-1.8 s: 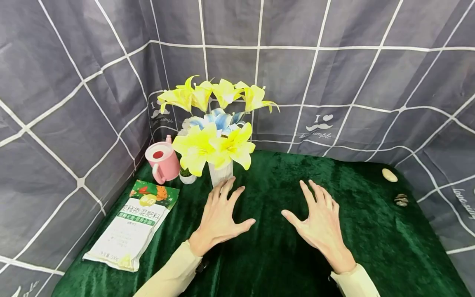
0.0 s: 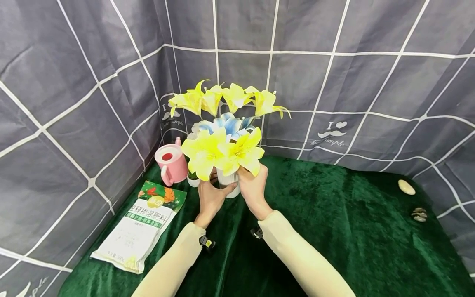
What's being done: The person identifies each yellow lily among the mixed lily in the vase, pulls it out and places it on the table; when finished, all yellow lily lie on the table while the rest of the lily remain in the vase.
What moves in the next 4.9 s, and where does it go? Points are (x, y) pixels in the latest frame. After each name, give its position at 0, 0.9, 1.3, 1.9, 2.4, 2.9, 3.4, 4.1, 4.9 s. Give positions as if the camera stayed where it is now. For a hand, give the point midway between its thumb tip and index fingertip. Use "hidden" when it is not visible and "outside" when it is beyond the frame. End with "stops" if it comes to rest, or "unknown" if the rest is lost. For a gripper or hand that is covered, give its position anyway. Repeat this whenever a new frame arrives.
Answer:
yellow lily, short stem: (244, 153) (245, 153) (250, 148) (256, 145) (262, 137) (278, 137) (321, 129) (394, 146) (384, 178)
right hand: (238, 156) (237, 155) (242, 150) (247, 147) (257, 140) (266, 137) (295, 137) (376, 161) (381, 192)

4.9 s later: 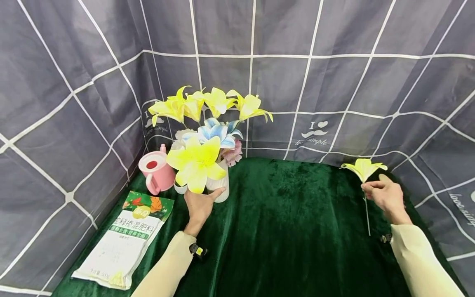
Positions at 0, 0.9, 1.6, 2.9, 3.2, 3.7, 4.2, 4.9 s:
yellow lily, long stem: (249, 107) (249, 107) (249, 107) (248, 107) (248, 106) (253, 104) (260, 100) (271, 95)
right hand: (363, 186) (366, 193) (324, 163) (238, 126) (238, 126) (242, 123) (248, 117) (255, 112)

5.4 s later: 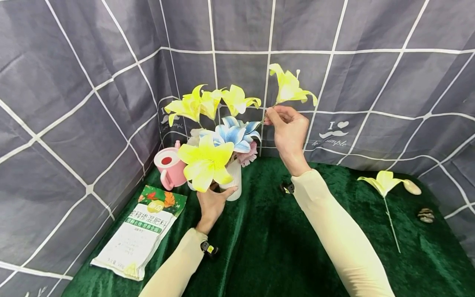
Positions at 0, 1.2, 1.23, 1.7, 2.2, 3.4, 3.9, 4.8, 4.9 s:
yellow lily, long stem: (287, 91) (329, 95) (329, 95) (329, 95) (332, 96) (415, 102) (456, 106) (368, 162) (364, 164)
right hand: (272, 109) (304, 107) (304, 107) (304, 108) (308, 108) (375, 110) (415, 126) (363, 175) (362, 179)

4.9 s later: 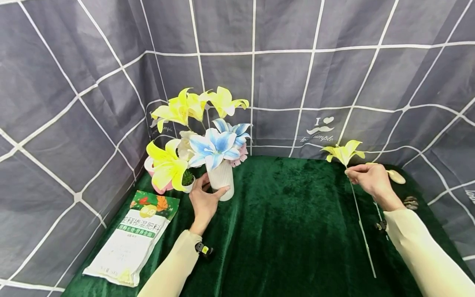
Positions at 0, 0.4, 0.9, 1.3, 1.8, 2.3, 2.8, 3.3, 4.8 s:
yellow lily, long stem: (344, 156) (339, 163) (338, 164) (345, 162) stops
yellow lily, short stem: (166, 165) (166, 165) (166, 165) (166, 165) (166, 165) (166, 165) (161, 163) (159, 167) (228, 116)
right hand: (349, 172) (345, 178) (346, 180) (349, 177) (313, 156) (223, 145) (185, 163) (190, 159) (217, 140)

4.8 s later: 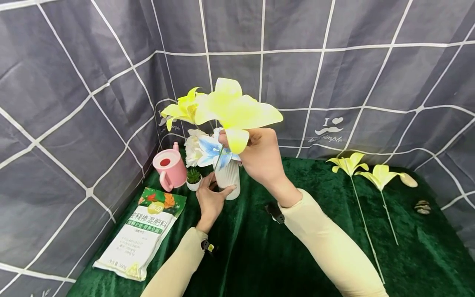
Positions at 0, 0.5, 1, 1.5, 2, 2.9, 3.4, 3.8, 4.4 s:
yellow lily, short stem: (236, 114) (282, 116) (322, 129) (333, 152) (331, 163) (331, 161) (322, 162) (301, 156) (301, 156)
right hand: (225, 139) (267, 138) (311, 146) (327, 165) (328, 176) (333, 177) (331, 177) (327, 165) (276, 128)

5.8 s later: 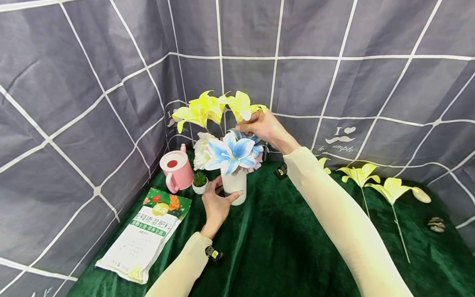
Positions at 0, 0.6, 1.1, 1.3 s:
yellow lily, long stem: (241, 107) (250, 100) (256, 92) (256, 90)
right hand: (239, 129) (245, 122) (249, 114) (248, 113)

